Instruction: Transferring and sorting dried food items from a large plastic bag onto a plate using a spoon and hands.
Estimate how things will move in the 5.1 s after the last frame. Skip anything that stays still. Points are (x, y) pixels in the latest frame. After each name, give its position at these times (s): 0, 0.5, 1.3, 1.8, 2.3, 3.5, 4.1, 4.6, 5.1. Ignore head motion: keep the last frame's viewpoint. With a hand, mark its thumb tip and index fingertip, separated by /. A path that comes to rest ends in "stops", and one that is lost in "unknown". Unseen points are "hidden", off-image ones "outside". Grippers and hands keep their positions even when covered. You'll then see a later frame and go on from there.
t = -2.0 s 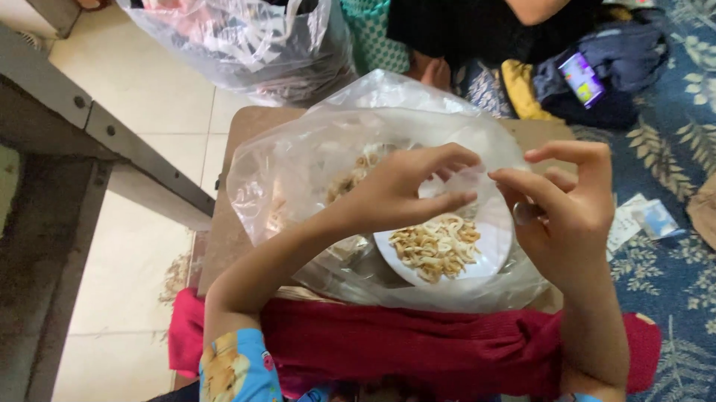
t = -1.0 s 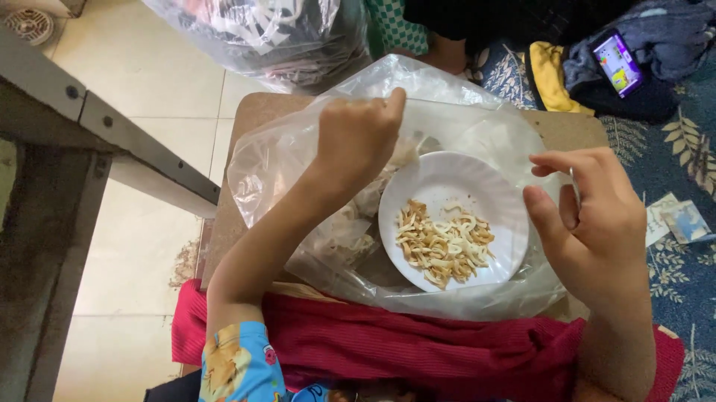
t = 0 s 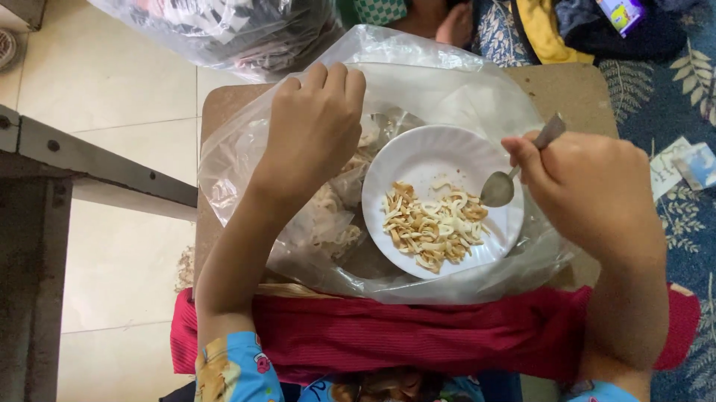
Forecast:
metal spoon: (520, 163) (508, 159) (492, 153) (467, 163) (476, 158) (479, 123) (499, 102) (508, 107) (529, 119)
small clear plastic pouch: hidden hidden hidden hidden hidden hidden hidden (473, 74) (479, 105)
left hand: (330, 97)/(343, 101) (375, 141)/(362, 139) (415, 169)/(399, 151) (375, 130)/(375, 122) (395, 134)/(403, 126) (433, 84)/(440, 29) (439, 102)/(434, 103) (460, 79)/(459, 83) (451, 81)/(443, 81)
right hand: (512, 143)/(537, 172) (500, 147)/(504, 158) (489, 145)/(484, 154) (462, 156)/(452, 169) (471, 145)/(463, 155) (467, 122)/(469, 122) (490, 99)/(493, 91) (506, 94)/(503, 104) (520, 97)/(521, 106)

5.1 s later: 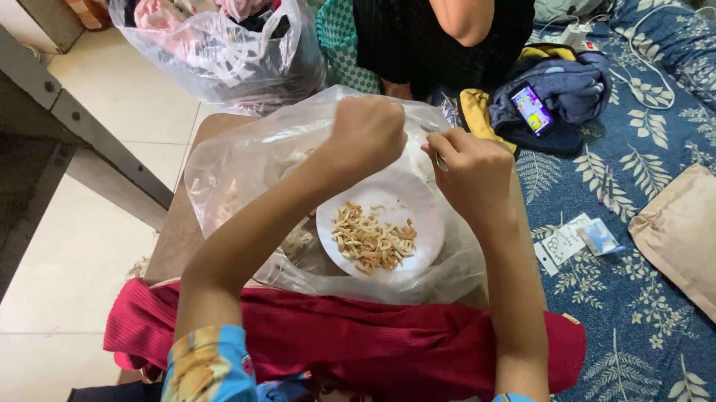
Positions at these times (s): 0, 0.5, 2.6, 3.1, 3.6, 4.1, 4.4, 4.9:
metal spoon: (436, 155) (443, 150) hidden hidden (499, 184) (523, 164) (533, 164) (530, 171)
small clear plastic pouch: (412, 151) (357, 133) (312, 82) (296, 100) (301, 86) (349, 128) (367, 133) (364, 134)
left hand: (392, 131)/(386, 130) (342, 102)/(327, 93) (271, 77)/(275, 72) (246, 97)/(229, 80) (247, 77)/(231, 61) (317, 118)/(303, 109) (339, 120)/(326, 104) (336, 112)/(324, 104)

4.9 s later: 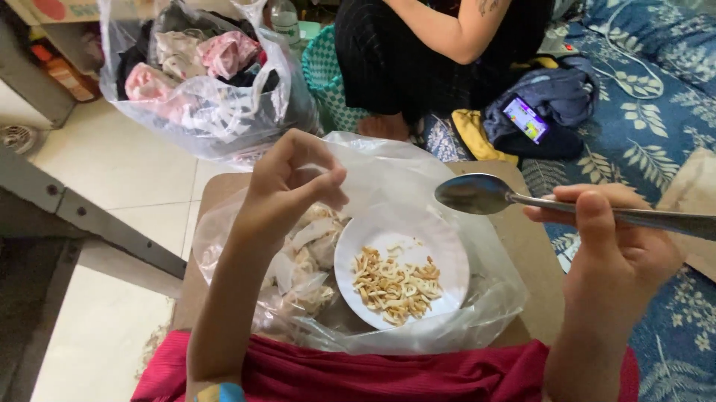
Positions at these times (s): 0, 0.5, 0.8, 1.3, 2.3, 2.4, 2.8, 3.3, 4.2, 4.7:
metal spoon: (554, 205) (542, 203) (545, 203) (544, 206) (472, 192) (467, 198) (471, 189) (481, 195) (486, 196) (449, 199)
small clear plastic pouch: (375, 190) (376, 193) (376, 194) (370, 186) (400, 195) (395, 198) (403, 184) (399, 182) (395, 186) (389, 198)
left hand: (344, 173)/(330, 165) (347, 178)/(334, 169) (346, 173)/(334, 169) (339, 167)/(325, 151) (369, 187)/(359, 175) (363, 186)/(360, 179) (357, 175)/(359, 162) (368, 182)/(345, 156) (384, 192)/(381, 172) (396, 212)/(401, 196)
right hand: (585, 186)/(564, 195) (583, 178)/(557, 189) (583, 180)/(554, 194) (583, 184)/(559, 193) (500, 193)/(470, 181) (491, 198)/(464, 187) (484, 195)/(467, 182) (496, 205)/(481, 195) (504, 195)/(483, 186) (466, 199)/(442, 199)

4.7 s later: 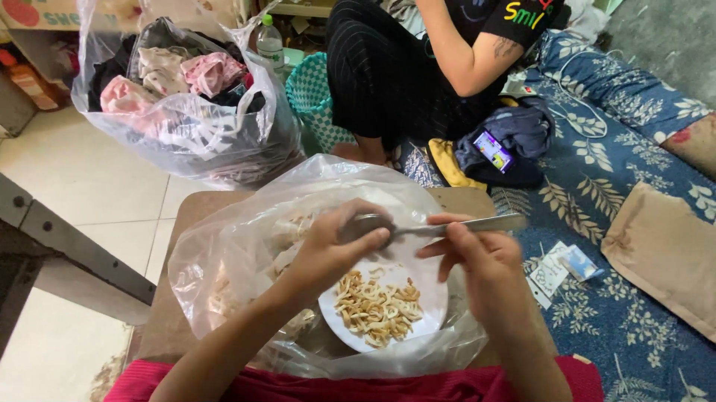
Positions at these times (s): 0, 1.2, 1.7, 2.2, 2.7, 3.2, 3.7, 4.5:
metal spoon: (436, 229) (498, 238) (429, 249) (418, 227) (394, 254) (410, 236) (485, 209) (488, 210)
small clear plastic pouch: (380, 227) (386, 247) (374, 250) (374, 253) (372, 225) (369, 218) (377, 239) (389, 239)
left hand: (388, 241)/(391, 225) (373, 260)/(386, 214) (344, 251)/(367, 193) (385, 251)/(362, 201) (376, 238)/(357, 174) (378, 240)/(357, 167) (370, 262)/(373, 216) (389, 263)/(370, 233)
right hand: (453, 230)/(430, 229) (515, 234)/(491, 212) (433, 257)/(414, 235) (402, 244)/(395, 248) (392, 247)/(385, 266) (413, 224)/(405, 237) (506, 198)/(487, 200) (506, 197)/(485, 202)

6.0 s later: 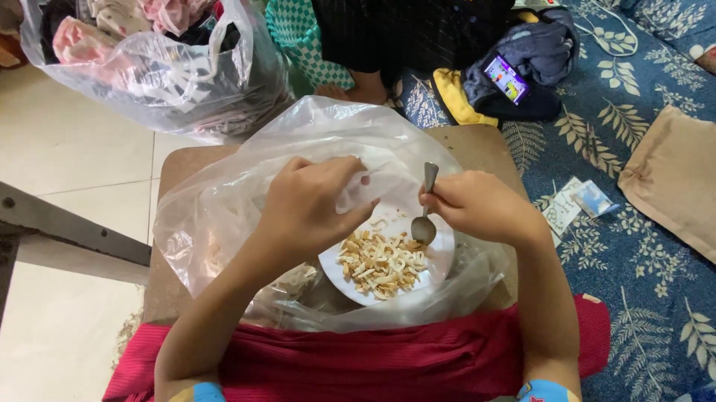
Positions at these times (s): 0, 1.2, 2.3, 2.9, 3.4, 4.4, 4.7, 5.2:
metal spoon: (426, 204) (458, 224) (480, 158) (434, 180) (427, 204) (452, 187) (443, 194) (436, 199)
small clear plastic pouch: (383, 188) (391, 203) (377, 199) (367, 195) (376, 209) (334, 165) (335, 169) (299, 163)
left hand: (374, 206)/(366, 180) (385, 218)/(372, 185) (389, 234)/(385, 135) (391, 209)/(375, 188) (397, 216)/(382, 208) (353, 163)/(341, 167) (353, 175)/(337, 177) (308, 151)/(290, 155)
right hand: (422, 198)/(443, 209) (474, 219)/(460, 222) (496, 149)/(476, 151) (438, 183)/(424, 179) (420, 214)/(420, 200) (464, 181)/(463, 174) (454, 187)/(453, 181) (446, 192)/(445, 183)

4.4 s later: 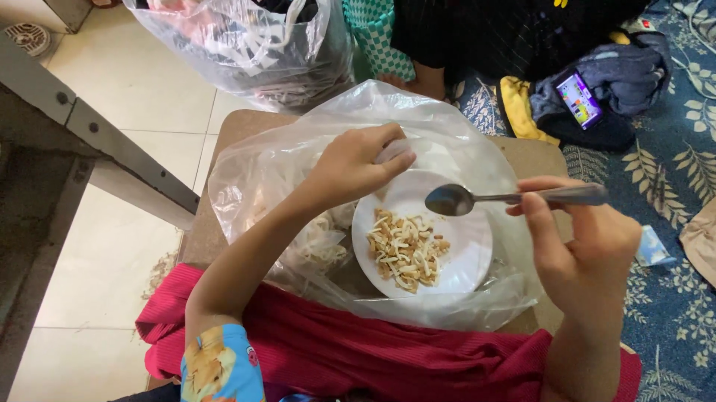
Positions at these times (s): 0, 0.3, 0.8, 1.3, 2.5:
metal spoon: (512, 198) (501, 203) (490, 207) (485, 210) (473, 197)
small clear plastic pouch: (392, 153) (390, 157) (355, 145) (344, 152) hidden
left hand: (411, 154)/(397, 156) (407, 167)/(390, 165) (367, 135)/(349, 135) (321, 127)/(328, 134) (326, 186)/(329, 186)
right hand: (527, 194)/(528, 187) (515, 198)/(514, 192) (503, 202)/(503, 193) (495, 205)/(497, 197) (480, 192)/(474, 186)

